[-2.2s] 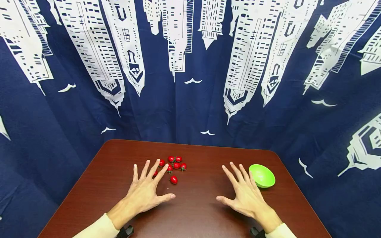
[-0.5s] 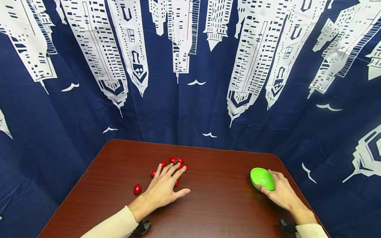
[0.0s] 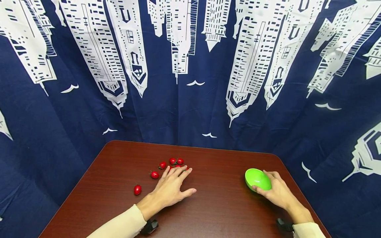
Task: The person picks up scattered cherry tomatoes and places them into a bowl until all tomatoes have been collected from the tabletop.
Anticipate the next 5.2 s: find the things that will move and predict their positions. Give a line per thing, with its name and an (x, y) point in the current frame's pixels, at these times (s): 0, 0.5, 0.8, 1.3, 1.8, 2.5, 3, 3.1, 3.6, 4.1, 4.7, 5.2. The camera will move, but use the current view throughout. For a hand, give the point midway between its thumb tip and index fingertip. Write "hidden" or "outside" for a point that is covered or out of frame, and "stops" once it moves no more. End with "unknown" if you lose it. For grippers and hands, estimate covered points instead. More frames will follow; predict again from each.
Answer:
green plastic bowl: (258, 180) (252, 182) (246, 183) (236, 185) (229, 187) (217, 190) (207, 192) (205, 192) (202, 192) stops
left hand: (198, 179) (207, 178) (213, 180) (223, 184) (224, 186) (213, 190) (203, 191) (201, 191) (198, 192) (195, 188) (183, 183) (183, 183)
right hand: (262, 178) (255, 181) (248, 183) (239, 185) (231, 187) (220, 191) (211, 191) (209, 191) (205, 192) stops

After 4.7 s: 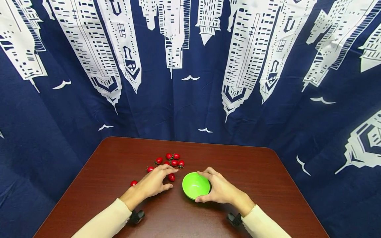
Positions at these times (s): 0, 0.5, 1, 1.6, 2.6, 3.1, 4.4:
red cherry tomato: (171, 177) (171, 177) (172, 179) (174, 178) (183, 171) (191, 172) (197, 193)
left hand: (179, 178) (179, 178) (177, 180) (179, 179) (189, 172) (196, 173) (200, 174)

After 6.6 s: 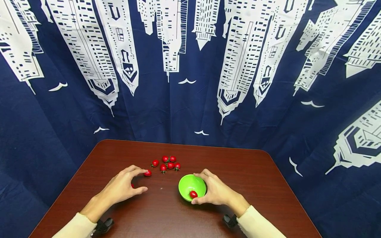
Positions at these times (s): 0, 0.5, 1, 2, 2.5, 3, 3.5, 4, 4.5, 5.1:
red cherry tomato: (132, 187) (132, 187) (132, 187) (133, 186) (136, 183) (143, 180) (153, 177) (162, 174) (169, 172) (178, 173)
left hand: (152, 180) (145, 186) (141, 188) (141, 188) (144, 185) (151, 182) (161, 178) (170, 175) (177, 174) (186, 174)

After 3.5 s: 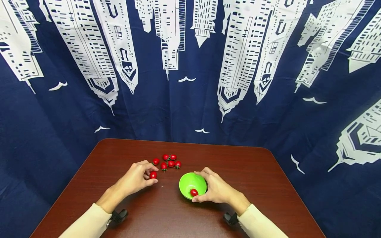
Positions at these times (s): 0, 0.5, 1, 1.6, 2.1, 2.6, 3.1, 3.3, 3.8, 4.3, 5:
red cherry tomato: (153, 175) (162, 172) (169, 170) (178, 171) (183, 174) (187, 175) (189, 176) (190, 175) (188, 187) stops
left hand: (162, 177) (170, 174) (177, 172) (186, 173) (191, 176) (195, 177) (197, 179) (197, 178) (198, 178) (197, 178) (190, 175)

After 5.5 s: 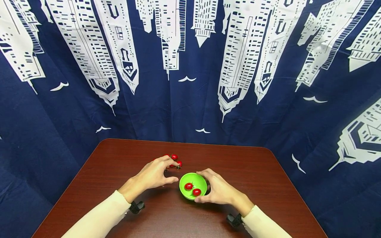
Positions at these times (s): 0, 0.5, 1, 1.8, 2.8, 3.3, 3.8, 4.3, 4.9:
red cherry tomato: (148, 171) (148, 171) (148, 171) (148, 171) (150, 171) (150, 170) (154, 168) (159, 167) (171, 167)
left hand: (182, 173) (171, 171) (160, 171) (157, 173) (156, 173) (156, 171) (160, 169) (165, 168) (176, 169)

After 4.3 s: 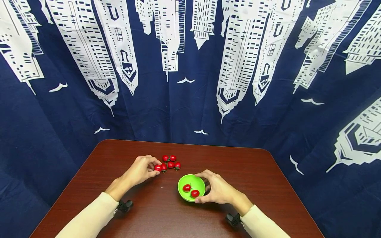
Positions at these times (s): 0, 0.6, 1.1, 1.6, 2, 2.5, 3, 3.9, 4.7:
red cherry tomato: (158, 168) (170, 168) (180, 168) (189, 171) (192, 174) (193, 176) (194, 188) stops
left hand: (164, 169) (175, 170) (185, 170) (194, 172) (197, 176) (199, 178) (199, 177) (192, 175) (176, 170)

